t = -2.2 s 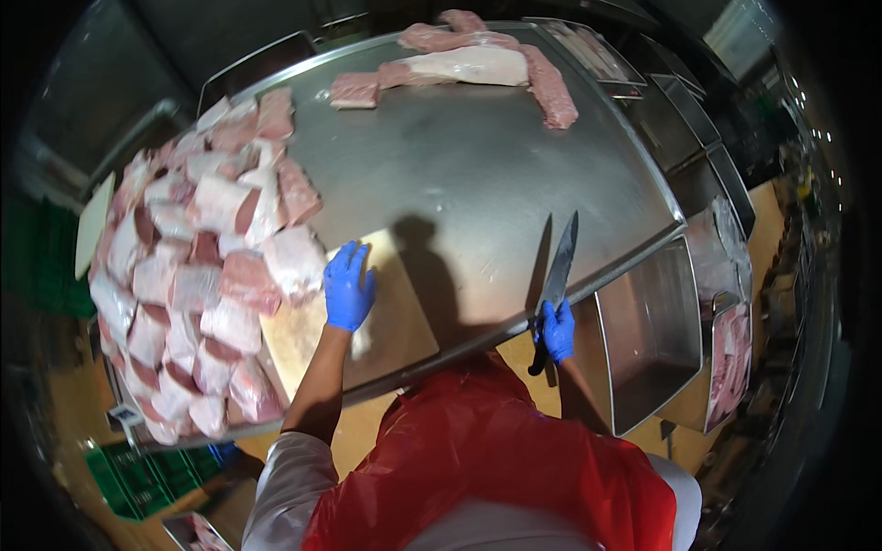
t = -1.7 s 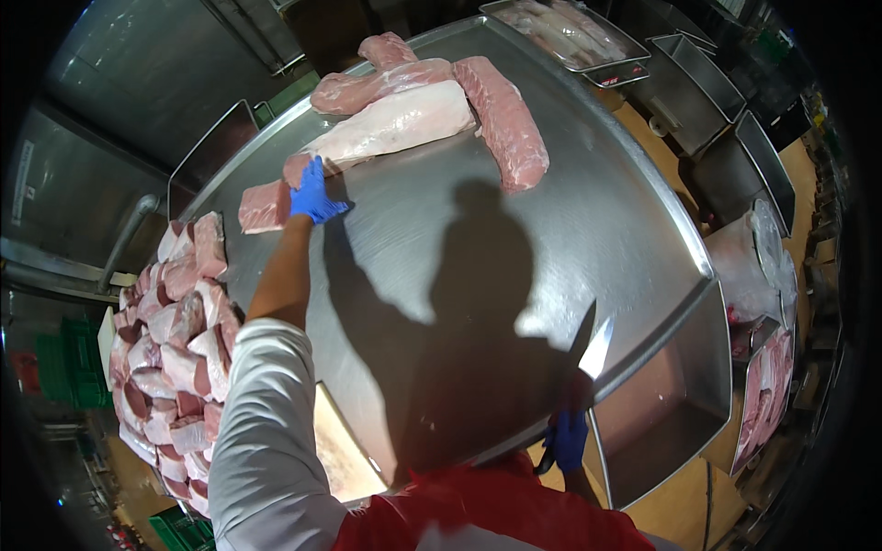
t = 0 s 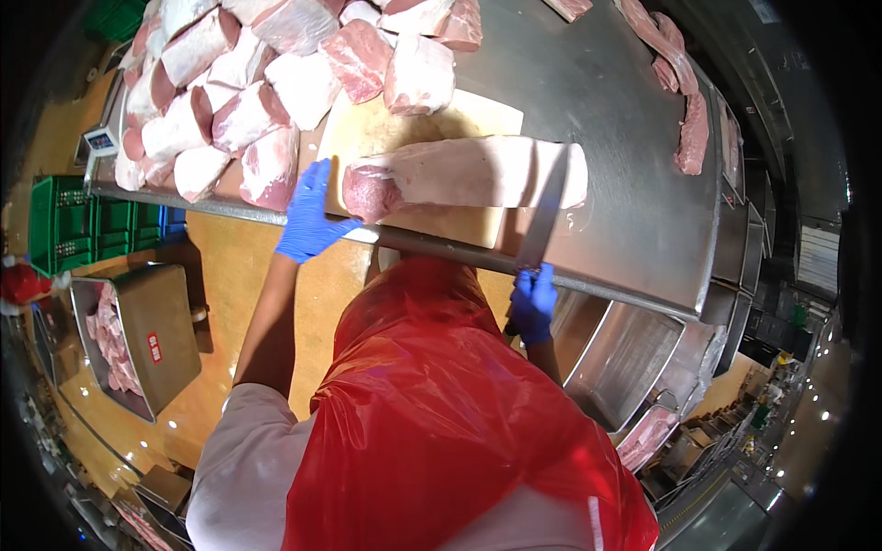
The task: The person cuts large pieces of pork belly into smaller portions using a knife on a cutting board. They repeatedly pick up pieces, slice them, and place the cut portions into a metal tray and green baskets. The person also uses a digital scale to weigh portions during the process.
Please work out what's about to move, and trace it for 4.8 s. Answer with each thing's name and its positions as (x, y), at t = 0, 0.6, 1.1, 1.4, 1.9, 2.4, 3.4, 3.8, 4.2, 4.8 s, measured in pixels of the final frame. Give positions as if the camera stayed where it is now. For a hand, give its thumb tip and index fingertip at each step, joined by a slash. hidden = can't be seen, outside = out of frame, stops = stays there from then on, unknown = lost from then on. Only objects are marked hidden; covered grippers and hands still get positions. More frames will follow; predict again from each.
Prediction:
large black-handled knife: (540, 227) (461, 216) (462, 228) (465, 221) (440, 170) (475, 253) (554, 277) (564, 273) (554, 285) (466, 214)
pork slab with thick white fat: (469, 172) (474, 171) (472, 176) (473, 178) (471, 177) (510, 170) (510, 170) (516, 165) (475, 182) (466, 201)
left hand: (355, 219)/(326, 159) (410, 211)/(413, 145) (426, 208)/(418, 140) (423, 204)/(417, 143) (410, 191)/(415, 150) (316, 152)/(325, 147) (275, 31)/(259, 23) (498, 191)/(529, 131) (453, 224)/(458, 152) (433, 248)/(417, 167)
right hand: (523, 271)/(528, 268) (470, 276)/(479, 277) (472, 296)/(483, 280) (480, 286)/(489, 275) (455, 224)/(458, 212) (507, 318)/(512, 315) (542, 305)/(548, 303) (545, 299)/(549, 304) (538, 319)/(544, 322) (481, 280)/(489, 266)

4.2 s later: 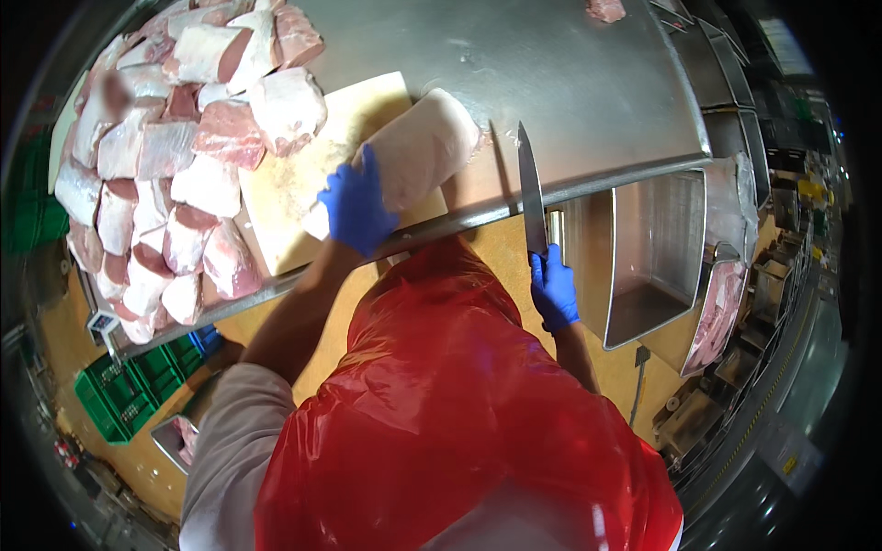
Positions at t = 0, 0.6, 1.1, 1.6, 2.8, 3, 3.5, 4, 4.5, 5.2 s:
large black-handled knife: (533, 214) (406, 198) (391, 185) (469, 239) (531, 135) (554, 156) (561, 172) (553, 175) (616, 168) (658, 197)
pork slab with thick white fat: (400, 163) (396, 188) (392, 195) (418, 167) (423, 162) (426, 158) (354, 172) (170, 79) (201, 77) (201, 77)
pink pork loin: (605, 10) (605, 10) (605, 10) (605, 10) (605, 10) (605, 10) (605, 10) (605, 10) (605, 10) outside
rectangular white-fat pork chunk: hidden hidden hidden (278, 241) (121, 253) stops
left hand: (399, 215)/(362, 150) (392, 248)/(334, 188) (389, 233)/(351, 185) (283, 216)/(268, 193) (443, 162)/(438, 125) (453, 145)/(448, 113) (310, 167)/(323, 141) (211, 83)/(187, 64) (391, 25)/(379, 2) (600, 4)/outside
right hand: (534, 255)/(542, 256) (455, 251)/(455, 233) (426, 230)/(425, 211) (516, 282)/(515, 269) (523, 180)/(523, 183) (542, 192)/(542, 196) (546, 206)/(546, 204) (537, 219)/(537, 219) (600, 194)/(595, 191) (644, 215)/(642, 220)

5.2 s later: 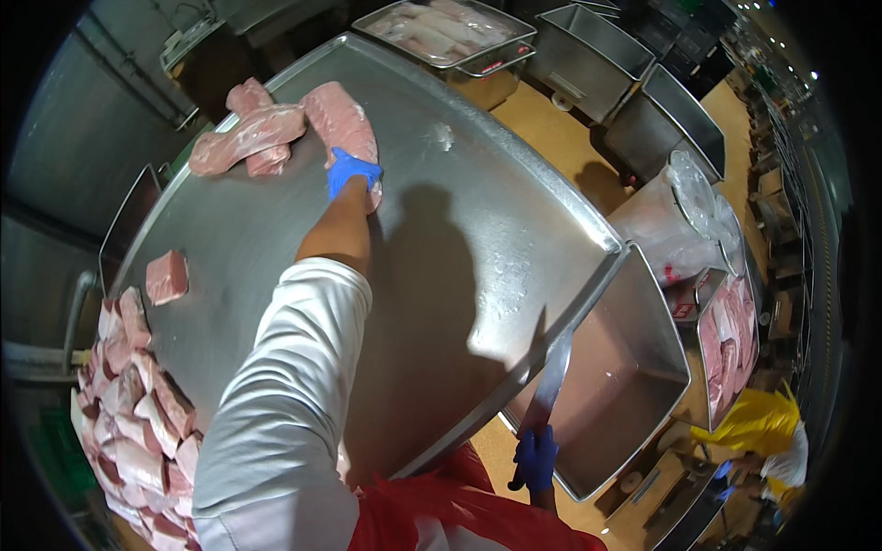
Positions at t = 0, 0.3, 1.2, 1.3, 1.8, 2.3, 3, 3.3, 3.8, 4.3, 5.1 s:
large black-handled knife: (547, 386) (526, 377) (315, 501) (307, 511) (273, 506) (277, 472) (212, 484) (301, 506) (277, 510) (322, 510) (303, 528)
pink pork loin: (345, 138) (316, 226) (270, 502) (270, 502) (269, 503) (282, 494) (267, 525) (270, 520) (263, 538) (276, 517) (247, 524)
left hand: (370, 172)/(324, 155) (315, 280)/(295, 259) outside outside/(232, 546) (281, 524)/(238, 507) (291, 533)/(280, 507) (308, 544)/(277, 530) (309, 550)/(261, 538) (270, 550)/(239, 539) (304, 534)/(261, 522) (244, 547)/(244, 531)
right hand: (528, 429)/(528, 433) (513, 416)/(514, 418) (353, 527)/(356, 527) (341, 531)/(340, 528) (303, 527)/(306, 522) (281, 475)/(283, 478) (229, 500)/(232, 488) (338, 526)/(341, 521) (313, 527)/(310, 524) (357, 532)/(353, 521) outside/(349, 543)

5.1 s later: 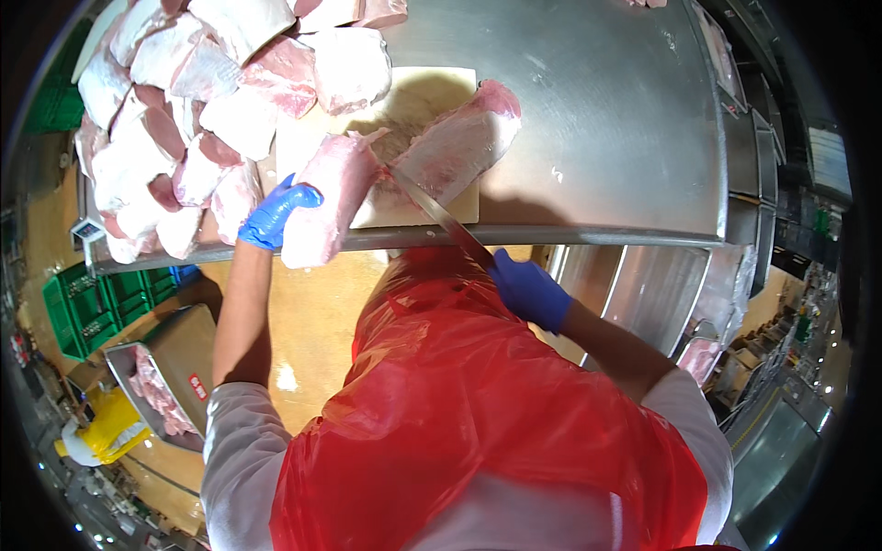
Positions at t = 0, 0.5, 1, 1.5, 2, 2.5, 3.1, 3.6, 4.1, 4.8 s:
large black-handled knife: (441, 216) (423, 158) (513, 161) (511, 160) (464, 198) (425, 149) (465, 200) (484, 171) (547, 156) (423, 148)
pink pork loin: (458, 145) (458, 145) (458, 145) (456, 135) (416, 165) (413, 173) (451, 147) (451, 147) (444, 141) hidden
pale pink pork chunk: (328, 197) (164, 119) (129, 85) (146, 84) stops
thick pink pork chunk: hidden hidden hidden hidden hidden hidden (372, 176) (134, 34) (166, 4) (166, 4)
left hand: (312, 195)/(321, 176) (136, 106)/(170, 92) (179, 78)/(159, 86) (447, 176)/(429, 133) (410, 218)/(372, 146) (405, 191)/(392, 152) (364, 180)/(351, 147) unknown
right hand: (494, 276)/(501, 266) (460, 213)/(464, 202) (529, 210)/(536, 205) (540, 207)/(545, 204) (497, 247)/(505, 243) (463, 199)/(463, 186) (505, 241)/(501, 227) (498, 225)/(507, 217) (538, 198)/(546, 197) (432, 137)/(442, 134)

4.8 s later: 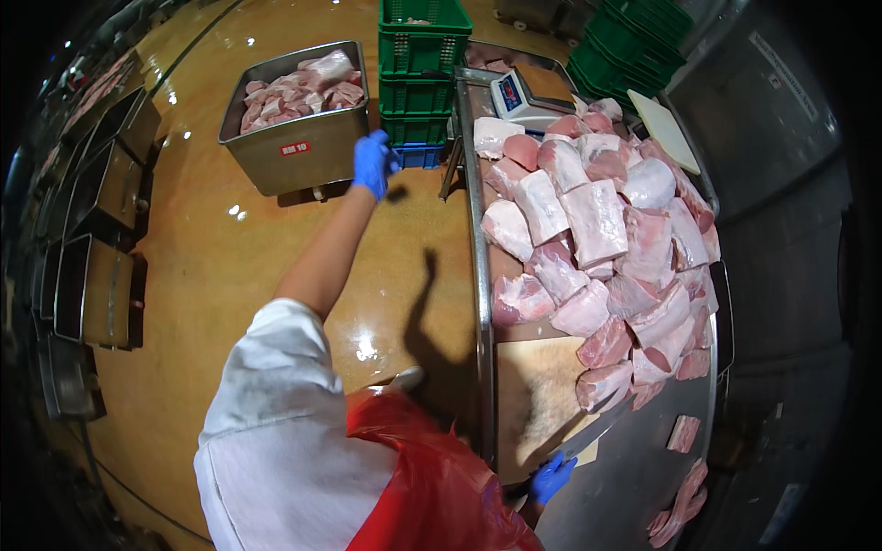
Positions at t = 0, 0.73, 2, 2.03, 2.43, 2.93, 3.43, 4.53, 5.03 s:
large black-handled knife: (551, 445) outside outside outside outside (585, 530) (594, 519) (555, 428) (530, 443)
long pink pork loin: (679, 506) (679, 506) (674, 471) (672, 471) (592, 519) (563, 514) (562, 441) (555, 438) (550, 436)
left hand: (383, 133)/(382, 135) (609, 481)/(620, 473) (653, 485)/(668, 468) (652, 483)/(665, 467) (562, 540)/(566, 531) (505, 526)/(536, 520) (497, 418)/(500, 420) (521, 397)/(558, 361) (514, 422)/(562, 395)
right hand: (563, 453)/(559, 455) outside outside outside outside (588, 533)/(591, 517) (578, 529)/(577, 517) (521, 449)/(524, 452) (498, 469)/(500, 474)

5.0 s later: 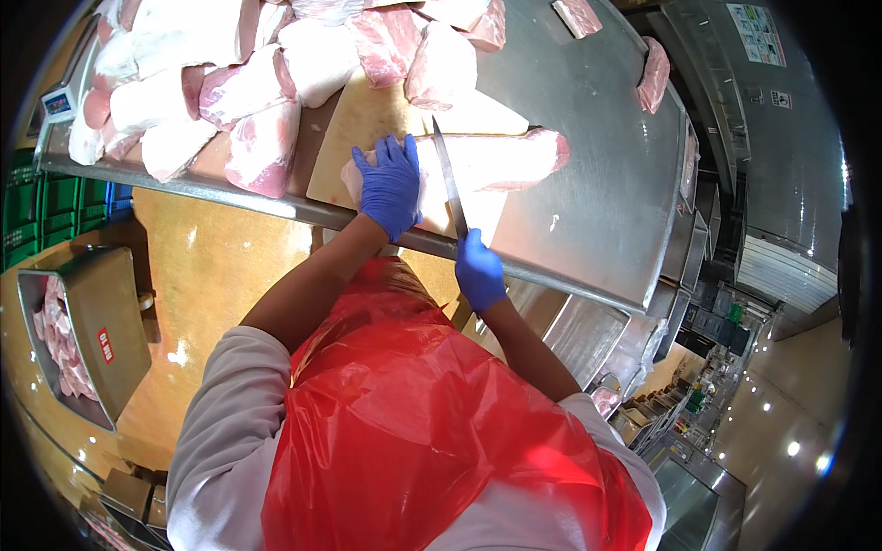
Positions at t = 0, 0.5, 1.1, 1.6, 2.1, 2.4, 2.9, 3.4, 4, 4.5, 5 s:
large black-handled knife: (451, 193) (438, 175) (506, 241) (537, 233) (481, 225) (470, 190) (470, 192) (482, 220) (472, 236) (490, 218) (506, 231)
long pink pork loin: (455, 163) (461, 162) (498, 159) (495, 157) (473, 181) (468, 184) (457, 183) (457, 182) (485, 176) (495, 174) (495, 174)
short fat-capped pork chunk: hidden (390, 173) (295, 87) (338, 137) stops
ridged pink pork chunk: hidden hidden hidden hidden hidden hidden hidden hidden (424, 181) (342, 136) hidden
left hand: (412, 206)/(405, 136) (407, 197)/(404, 135) (323, 86)/(297, 78) (484, 176)/(485, 123) (407, 228)/(415, 155) (387, 225)/(408, 166) (417, 219)/(423, 152) (435, 211)/(441, 162) (430, 206)/(429, 159) (278, 95)/(347, 71) unknown
right hand: (463, 246)/(470, 245) (452, 214)/(454, 207) (503, 289)/(508, 292) (525, 272)/(530, 276) (486, 274)/(492, 274) (481, 243)/(487, 233) (485, 255)/(490, 237) (498, 267)/(503, 261) (486, 284)/(488, 276) (491, 264)/(501, 256) (497, 275)/(503, 275)

